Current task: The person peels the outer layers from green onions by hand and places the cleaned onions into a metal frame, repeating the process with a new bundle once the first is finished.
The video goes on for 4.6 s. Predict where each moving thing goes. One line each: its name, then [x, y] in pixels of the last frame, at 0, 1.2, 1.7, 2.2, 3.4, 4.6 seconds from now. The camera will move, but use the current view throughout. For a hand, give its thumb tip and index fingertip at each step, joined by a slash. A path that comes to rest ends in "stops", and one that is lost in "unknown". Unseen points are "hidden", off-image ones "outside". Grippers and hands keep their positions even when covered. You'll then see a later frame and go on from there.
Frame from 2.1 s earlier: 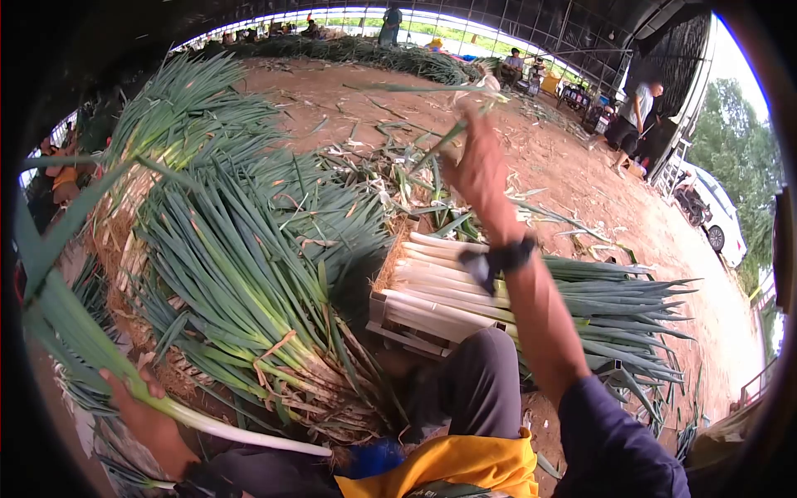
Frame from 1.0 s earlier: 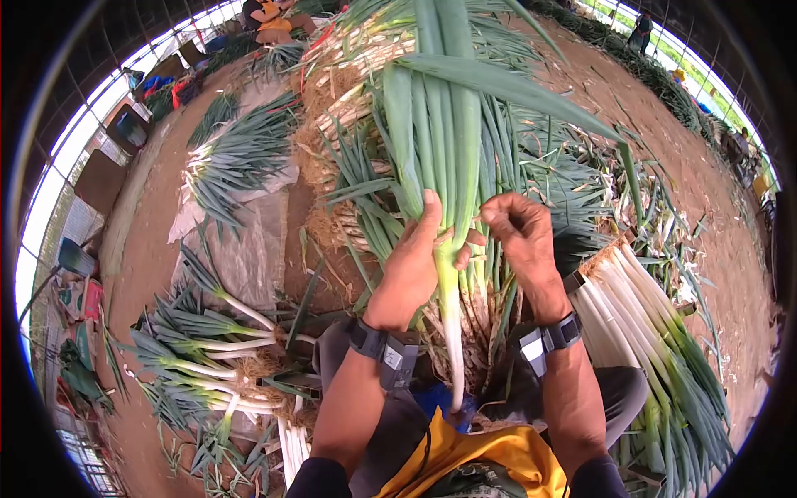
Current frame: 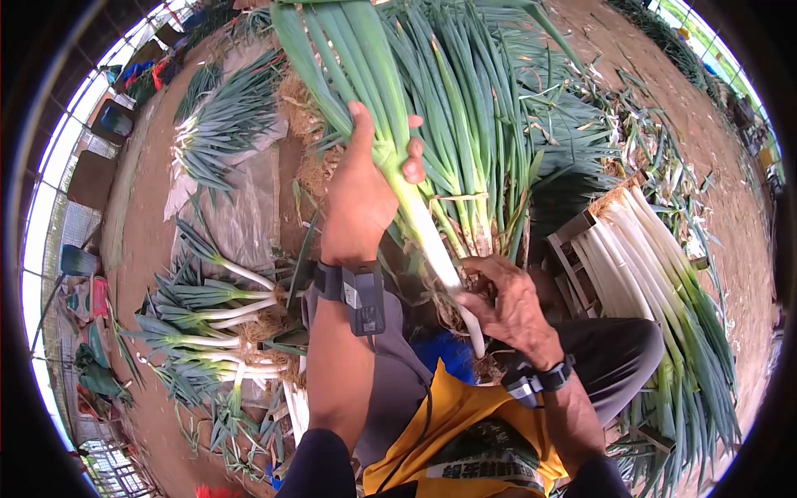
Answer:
thick green onion: [392, 168] [374, 163] [384, 166] [399, 171] [423, 173] [374, 180]
left hand: [349, 101]/[414, 121] [328, 113]/[386, 114] [339, 113]/[394, 122] [357, 116]/[411, 129] [397, 119]/[447, 143] [306, 111]/[357, 109]
right hand: [464, 297]/[470, 267] [486, 312]/[493, 291] [491, 314]/[496, 289] [491, 315]/[494, 295] [491, 307]/[493, 297] [557, 270]/[549, 278]

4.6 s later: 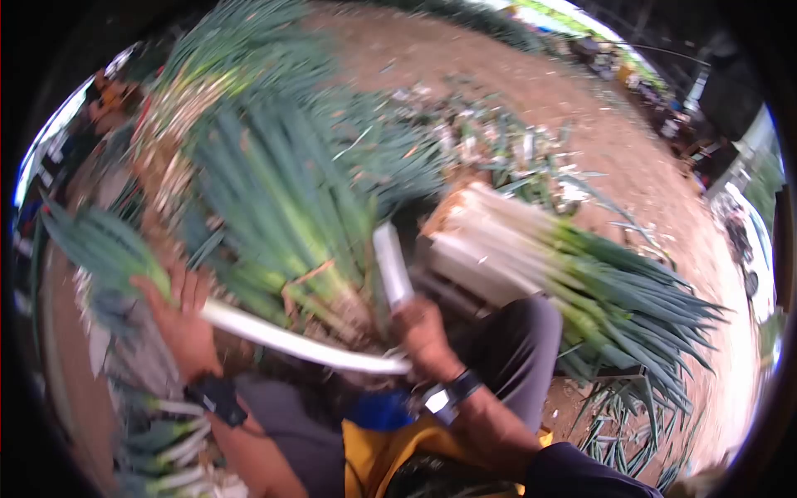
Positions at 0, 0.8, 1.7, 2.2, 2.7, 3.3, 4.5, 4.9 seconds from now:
thick green onion: [199, 308] [158, 316] [181, 309] [179, 307] [179, 307] [188, 309] [178, 314] [181, 304]
long white onion peel: [392, 268] [312, 342] [311, 348] [310, 351] [313, 357] [324, 382] [324, 342] [339, 335]
left hand: [136, 275]/[166, 260] [110, 302]/[141, 280] [128, 283]/[156, 269] [134, 282]/[161, 270] [138, 282]/[166, 274] [144, 281]/[171, 279] [135, 288]/[167, 292] [138, 285]/[163, 282]
right hand: [402, 304]/[398, 314] [346, 375]/[342, 351] [347, 374]/[342, 358] [351, 367]/[347, 356] [354, 370]/[348, 356] [361, 376]/[352, 364] [345, 363]/[345, 350] [349, 378]/[350, 359]

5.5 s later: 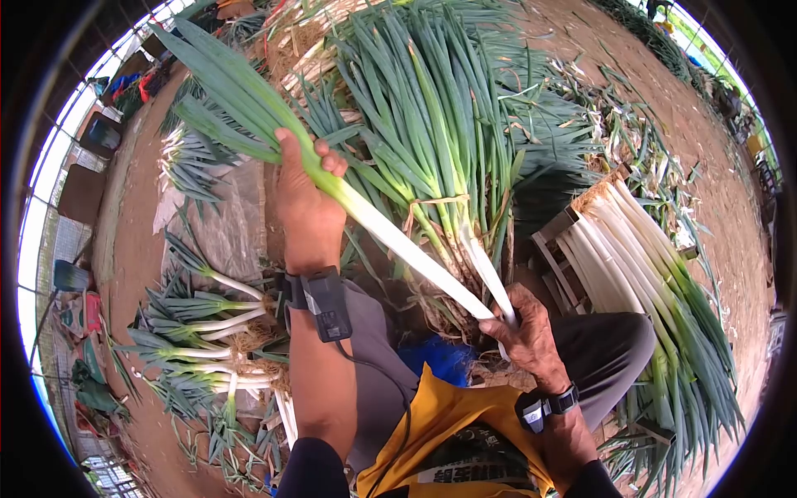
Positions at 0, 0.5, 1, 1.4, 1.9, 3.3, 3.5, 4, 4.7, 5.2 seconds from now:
thick green onion: [326, 181] [316, 184] [321, 186] [322, 175] [310, 183] [402, 167] [450, 159] [339, 172] [321, 167] [497, 176]
long white onion peel: [492, 280] [539, 282] [506, 281] [524, 277] [488, 330] hidden hidden hidden hidden hidden
left hand: [279, 132]/[302, 135] [267, 139]/[294, 144] [271, 140]/[294, 141] [290, 134]/[312, 140] [282, 139]/[305, 147] [305, 138]/[349, 131] [356, 134]/[396, 128] [264, 146]/[287, 144] [296, 166]/[279, 161] [440, 141]/[453, 118]
right hand: [480, 325]/[497, 315] [505, 321]/[511, 320] [490, 317]/[498, 307] [482, 318]/[490, 319] [484, 338]/[492, 329] [473, 214]/[468, 189] [523, 171]/[512, 154] [673, 219]/[659, 222] [486, 349]/[487, 333] [499, 241]/[514, 194]

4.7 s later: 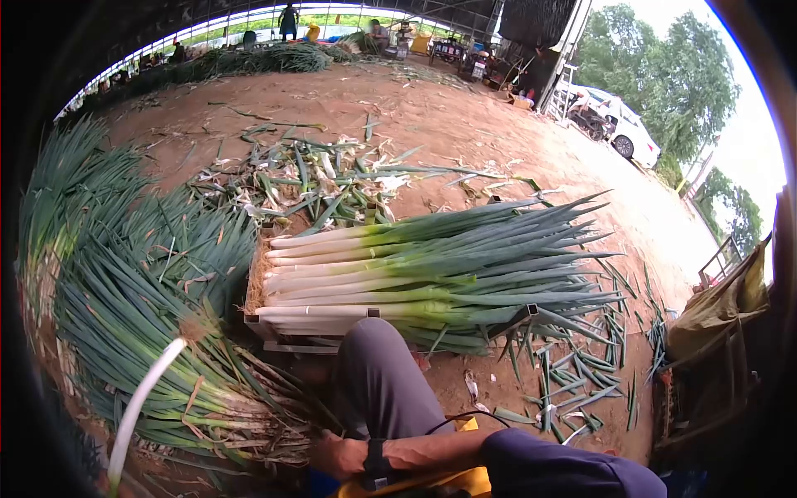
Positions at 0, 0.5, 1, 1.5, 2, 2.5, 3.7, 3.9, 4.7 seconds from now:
thick green onion: [117, 461] [146, 401] [270, 287] [549, 24] [404, 231] [396, 238] [386, 231] stops
left hand: [112, 469]/[106, 473] [116, 414]/[114, 382] [177, 402]/[208, 380] [165, 392]/[193, 395] [175, 397]/[196, 399] [195, 390]/[210, 392] [150, 396]/[172, 395] [144, 398]/[164, 395] [104, 426]/[122, 424]
right hand: [300, 463]/[290, 453] [175, 441]/[166, 397] [273, 291]/[257, 277] [535, 42]/[531, 29] [400, 241]/[398, 233] [390, 254]/[392, 237] [392, 255]/[389, 226] [333, 290]/[322, 259] [271, 369]/[271, 361]

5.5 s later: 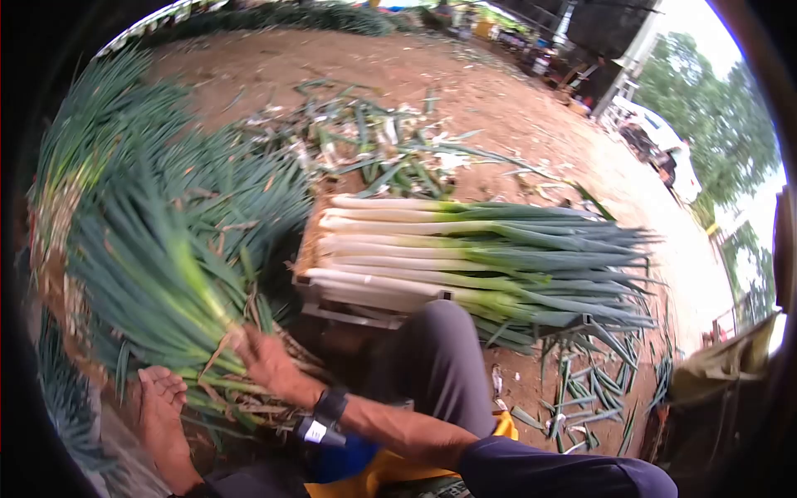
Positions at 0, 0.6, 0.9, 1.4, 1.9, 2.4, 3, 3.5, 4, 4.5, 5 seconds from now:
thin green onion: [205, 293] [191, 416] [196, 410] [204, 415] [183, 412] [141, 420] [137, 439] [148, 424] stops
yellow-green onion peel: hidden hidden hidden hidden hidden hidden [204, 404] [243, 425] [248, 432] [249, 433] [254, 437]
left hand: [139, 374]/[159, 370] [135, 383]/[145, 348] [171, 392]/[171, 372] [150, 386]/[163, 375] [130, 390]/[143, 370] [86, 416]/[99, 402] [94, 415]/[118, 403] [91, 418]/[117, 400] [89, 421]/[104, 408] stops
right hand: [234, 342]/[241, 334] [275, 449]/[262, 427] [270, 439]/[262, 417] [266, 426]/[271, 431] [283, 389]/[275, 402] [317, 450]/[325, 444] [210, 436]/[205, 418] [247, 448]/[236, 428] [253, 458]/[246, 447] [253, 461]/[253, 450] [258, 463]/[260, 454]

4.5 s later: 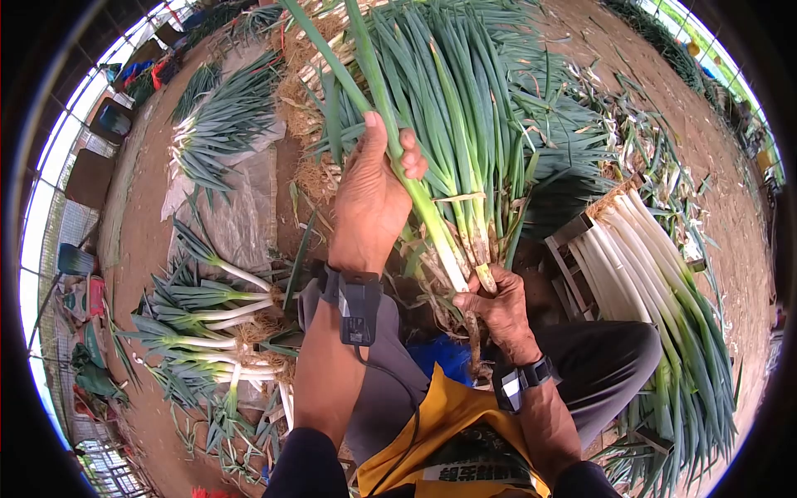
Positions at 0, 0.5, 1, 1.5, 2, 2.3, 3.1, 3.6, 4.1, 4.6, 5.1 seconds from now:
thin green onion: [412, 184] [415, 185] [406, 186] [368, 182] [337, 174] [315, 161] [367, 178] [353, 176] [368, 181] [355, 182] [308, 181]
yellow-green onion peel: [486, 278] [488, 284] [492, 303] [466, 334] hidden hidden hidden hidden hidden hidden hidden
left hand: [365, 115]/[394, 124] [372, 115]/[399, 127] [357, 115]/[380, 126] [305, 116]/[330, 118] [258, 119]/[286, 119] [233, 124]/[266, 118] [302, 112]/[350, 115] [266, 117]/[329, 103] [286, 127]/[339, 118] [264, 128]/[319, 119] [219, 138]/[276, 122]
right hand: [455, 300]/[470, 292] [459, 306]/[473, 301] [465, 312]/[477, 307] [460, 346]/[458, 334] [476, 366]/[479, 361] [491, 342]/[490, 336] [437, 273]/[442, 233] [469, 300]/[472, 288] [483, 293]/[483, 293] [524, 274]/[520, 281] [479, 318]/[486, 321]

